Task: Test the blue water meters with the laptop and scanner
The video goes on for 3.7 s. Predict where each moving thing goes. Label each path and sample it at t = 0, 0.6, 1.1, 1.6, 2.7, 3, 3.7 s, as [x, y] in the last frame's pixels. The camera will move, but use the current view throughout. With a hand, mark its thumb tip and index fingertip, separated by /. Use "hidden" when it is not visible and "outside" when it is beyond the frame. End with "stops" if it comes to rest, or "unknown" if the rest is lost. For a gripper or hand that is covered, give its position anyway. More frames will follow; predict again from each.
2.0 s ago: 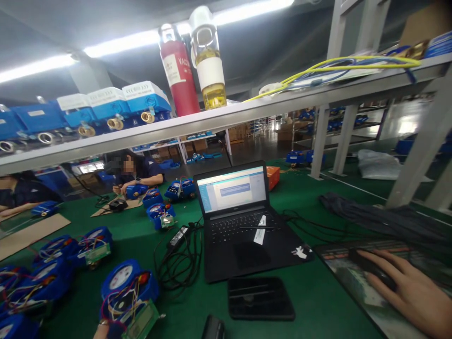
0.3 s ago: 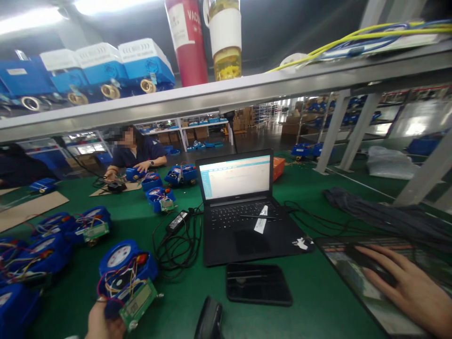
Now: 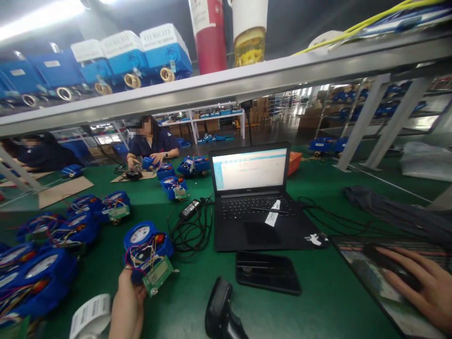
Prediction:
blue water meter with circuit board: [147, 250] [136, 263] [136, 263] [133, 263] [135, 263] [130, 264] [113, 285]
black handheld barcode scanner: [222, 313] [222, 313] [222, 313] [222, 313] [222, 313] [222, 313] outside
black computer mouse: [396, 271] [408, 280] [423, 293] [399, 268] [391, 269] [393, 269] hidden
left hand: [133, 263]/[138, 264] [140, 279]/[116, 263] [153, 292]/[143, 256] [153, 290]/[148, 267] [151, 281]/[139, 253] [135, 274]/[128, 261] [101, 278]/[117, 269]

